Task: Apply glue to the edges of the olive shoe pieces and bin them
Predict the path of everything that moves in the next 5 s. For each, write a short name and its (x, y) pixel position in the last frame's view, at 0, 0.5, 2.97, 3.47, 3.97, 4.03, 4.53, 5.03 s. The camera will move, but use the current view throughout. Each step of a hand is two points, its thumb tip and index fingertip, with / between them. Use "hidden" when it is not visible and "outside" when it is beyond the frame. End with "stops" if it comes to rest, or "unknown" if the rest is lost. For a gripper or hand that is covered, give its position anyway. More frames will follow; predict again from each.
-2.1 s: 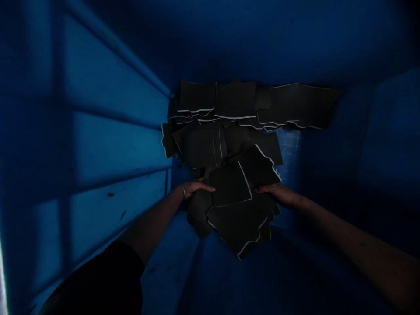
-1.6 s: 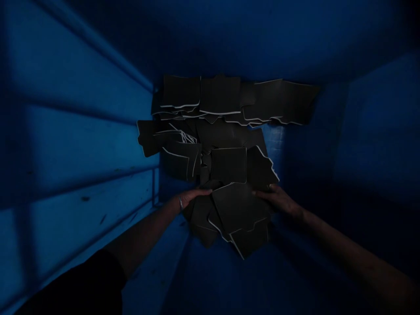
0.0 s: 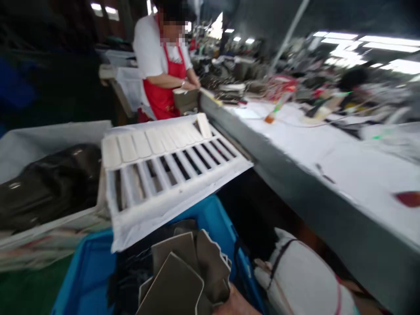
large bunch of olive shoe pieces: (187, 276) (250, 222) hidden hidden hidden hidden hidden hidden
bunch of olive shoe pieces: hidden hidden (151, 272) (143, 279) (143, 275) (143, 276) (143, 272) (143, 266)
left hand: (185, 295)/(181, 270) (309, 205)/(285, 194) unknown
right hand: (217, 282)/(213, 275) (344, 235)/(328, 228) (178, 248)/(180, 246) (162, 269)/(163, 268) (154, 260)/(153, 262) (154, 259)/(153, 261) (154, 252)/(152, 254) (154, 247)/(154, 249)

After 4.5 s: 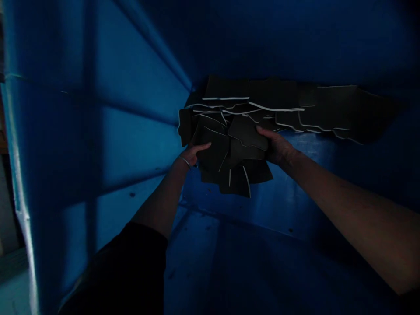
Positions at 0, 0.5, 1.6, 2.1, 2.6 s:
bunch of olive shoe pieces: (228, 151) (229, 142) (360, 295) hidden hidden
left hand: (212, 143)/(209, 135) (208, 125)/(211, 124) (291, 276)/(263, 234) unknown
right hand: (255, 127)/(249, 130) (257, 119)/(252, 124) outside/(389, 242) unknown

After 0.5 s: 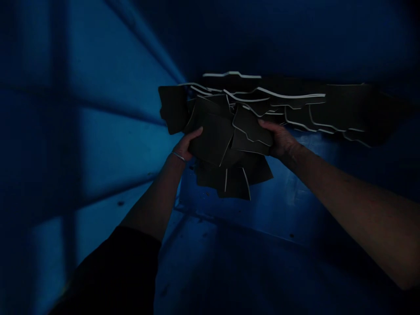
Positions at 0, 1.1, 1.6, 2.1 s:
bunch of olive shoe pieces: (226, 144) outside hidden hidden
right hand: (256, 121)/(250, 125) outside/(418, 272) unknown

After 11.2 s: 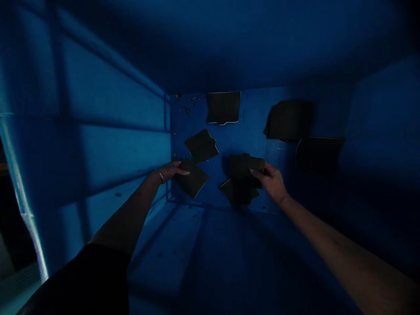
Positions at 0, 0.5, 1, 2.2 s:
small stack of olive shoe pieces: (192, 178) (205, 156) (236, 111) (261, 185)
small stack of olive shoe pieces: (244, 171) (239, 189) (262, 169) (310, 155)
olive shoe piece with tab: (223, 107) (223, 107) (223, 107) (264, 165)
left hand: (192, 172)/(190, 165) (205, 145)/(203, 142) (235, 117)/(229, 105) (257, 190)/(256, 182)
right hand: (249, 169)/(251, 165) (246, 190)/(250, 178) (268, 164)/(270, 160) (314, 143)/(315, 140)

